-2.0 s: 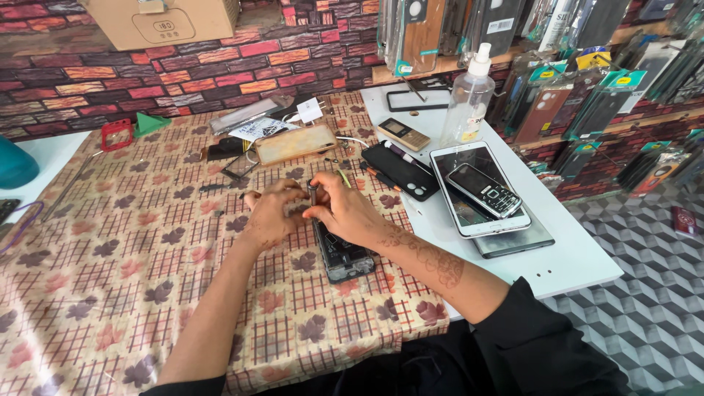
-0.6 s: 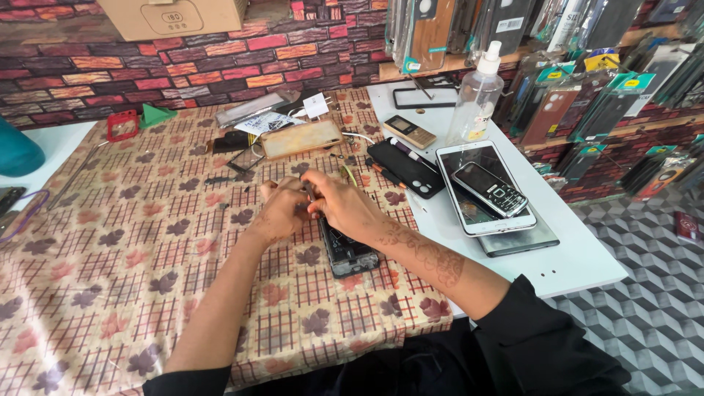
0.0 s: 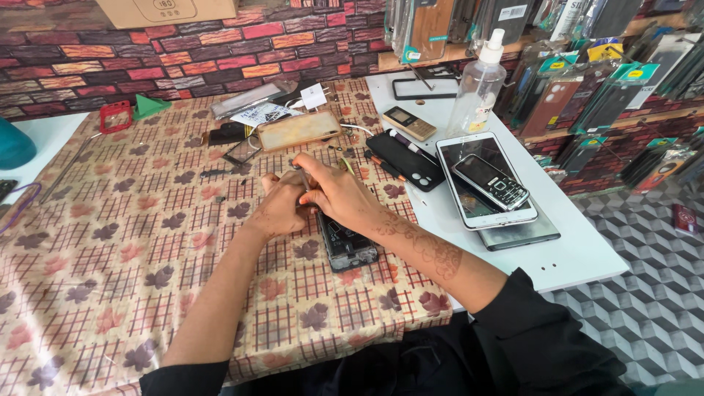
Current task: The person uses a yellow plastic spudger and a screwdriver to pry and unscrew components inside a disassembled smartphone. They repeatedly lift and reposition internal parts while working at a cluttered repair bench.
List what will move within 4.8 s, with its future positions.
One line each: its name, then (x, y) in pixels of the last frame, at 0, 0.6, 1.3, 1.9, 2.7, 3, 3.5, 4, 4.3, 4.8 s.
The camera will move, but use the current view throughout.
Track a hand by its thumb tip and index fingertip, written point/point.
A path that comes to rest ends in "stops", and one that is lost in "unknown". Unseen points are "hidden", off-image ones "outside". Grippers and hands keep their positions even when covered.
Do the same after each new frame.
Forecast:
silver precision screwdriver: (307, 185) (322, 179) (319, 179) (317, 182) (328, 173) (333, 168) (327, 179) (326, 180) (327, 179) (350, 154)
left hand: (311, 215)/(317, 196) (276, 201)/(285, 197) (289, 206)/(302, 203) (290, 210)/(304, 204) (288, 204)/(302, 197) (294, 211)/(295, 203) (288, 214)/(292, 204) (290, 214)/(294, 203) (290, 214)/(294, 203) (293, 198)/(301, 195)
right hand: (303, 198)/(299, 159) (316, 198)/(325, 155) (313, 196)/(323, 158) (317, 189)/(318, 158) (321, 180)/(338, 147) (330, 172)/(346, 143) (324, 182)/(335, 161) (323, 183)/(334, 161) (324, 183)/(334, 160) (346, 152)/(366, 127)

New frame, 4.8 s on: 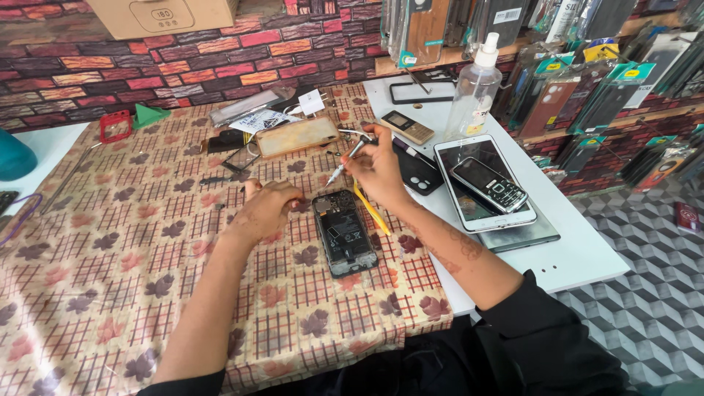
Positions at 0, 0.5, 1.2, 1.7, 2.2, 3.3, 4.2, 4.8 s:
silver precision screwdriver: (348, 160) (342, 166) (348, 163) (346, 164) (343, 166) (342, 168) (333, 173) (310, 193)
left hand: (292, 204)/(300, 201) (302, 217)/(304, 199) stops
right hand: (344, 157)/(364, 132) (340, 168)/(358, 147) (343, 164)/(361, 141) (341, 166)/(360, 143) (339, 168)/(358, 147) (338, 169)/(357, 148) (331, 175)/(344, 148) (304, 200)/(301, 167)

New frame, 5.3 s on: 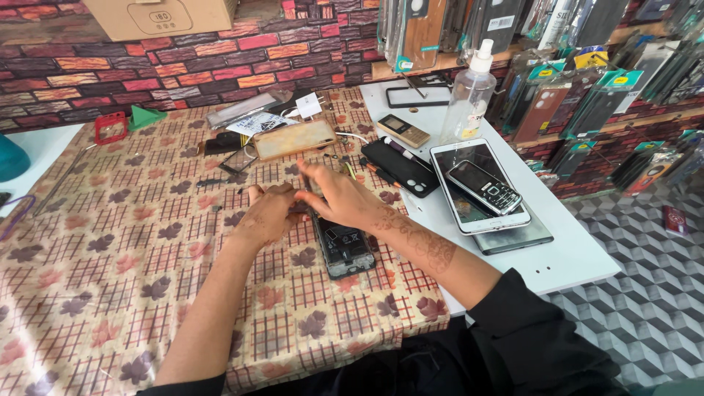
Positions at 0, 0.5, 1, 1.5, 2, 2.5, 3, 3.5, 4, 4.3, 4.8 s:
left hand: (302, 220)/(300, 204) (307, 220)/(304, 207) (301, 221)/(301, 209) (304, 221)/(304, 206) (303, 221)/(305, 203) (301, 221)/(305, 199) (269, 206)/(295, 195) (253, 197)/(265, 192) (278, 206)/(280, 198) stops
right hand: (303, 197)/(306, 166) (306, 185)/(306, 145) (301, 191)/(309, 151) (307, 191)/(307, 153) (318, 184)/(308, 153) (314, 186)/(318, 151) (303, 187)/(301, 157) (304, 190)/(312, 152) (307, 187)/(308, 155) (307, 189)/(314, 155) (305, 183)/(310, 150)

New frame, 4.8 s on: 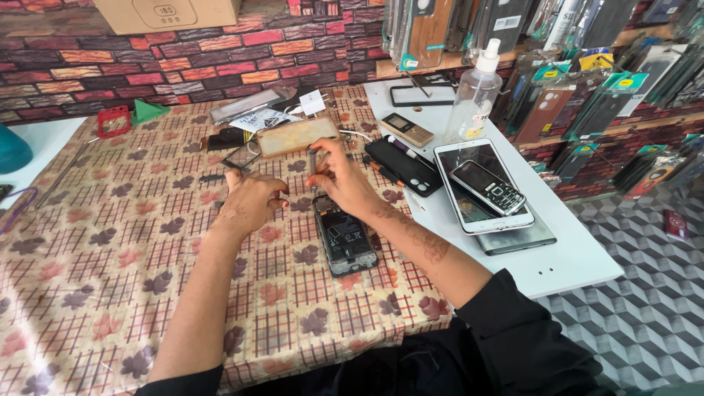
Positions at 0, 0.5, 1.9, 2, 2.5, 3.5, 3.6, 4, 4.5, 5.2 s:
silver precision screwdriver: (313, 167) (317, 168) (352, 145) (359, 145) (362, 147) (363, 147) (363, 147) (362, 147) (361, 148) (349, 159)
left hand: (278, 203)/(284, 194) (281, 205)/(283, 195) (297, 206)/(293, 195) (300, 206)/(296, 193) (303, 210)/(299, 199) stops
right hand: (308, 178)/(314, 145) (319, 181)/(322, 142) (344, 161)/(363, 119) (352, 159)/(369, 117) (358, 163)/(368, 121) (358, 163)/(368, 122) (358, 163)/(368, 122) (358, 164)/(368, 123) (358, 165)/(366, 124) (345, 166)/(345, 134)

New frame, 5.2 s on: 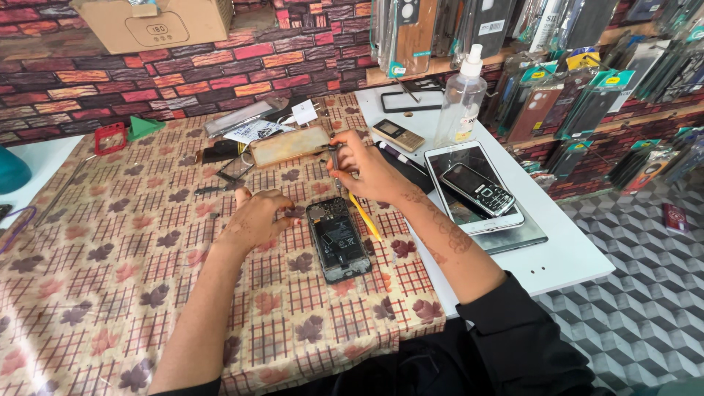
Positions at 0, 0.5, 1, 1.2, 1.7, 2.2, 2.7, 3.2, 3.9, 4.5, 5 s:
left hand: (294, 222)/(290, 208) (294, 222)/(289, 209) (292, 223)/(289, 211) (291, 222)/(285, 208) (260, 214)/(275, 204) (273, 221)/(273, 217) (271, 224)/(271, 223) (276, 224)/(270, 223) (267, 224)/(272, 219) (270, 215)/(274, 214) (268, 228)/(271, 223)
right hand: (332, 174)/(331, 143) (335, 179)/(338, 145) (339, 167)/(344, 141) (341, 165)/(345, 138) (340, 168)/(348, 141) (339, 165)/(343, 139) (340, 169)/(345, 141) (333, 169)/(338, 142) (333, 173)/(339, 143) stops

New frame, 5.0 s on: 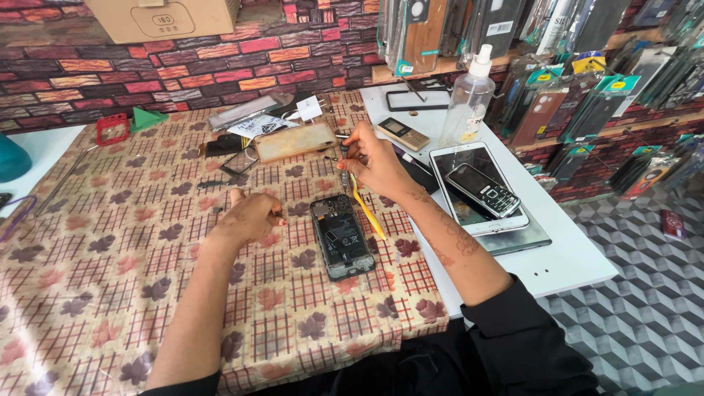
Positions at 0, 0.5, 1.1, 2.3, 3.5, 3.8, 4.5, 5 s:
silver precision screwdriver: (344, 164) (346, 164) (348, 163) (349, 162) (315, 193) (315, 192) (349, 174) (357, 172)
left hand: (272, 224)/(275, 219) (296, 227)/(291, 224) (281, 217)/(285, 204) (286, 218)/(279, 193) stops
right hand: (343, 161)/(350, 144) (335, 165)/(353, 141) (341, 162)/(355, 141) (333, 163)/(357, 140) (314, 191)/(323, 169) (315, 190)/(325, 169) (345, 168)/(350, 144) (351, 166)/(357, 144)

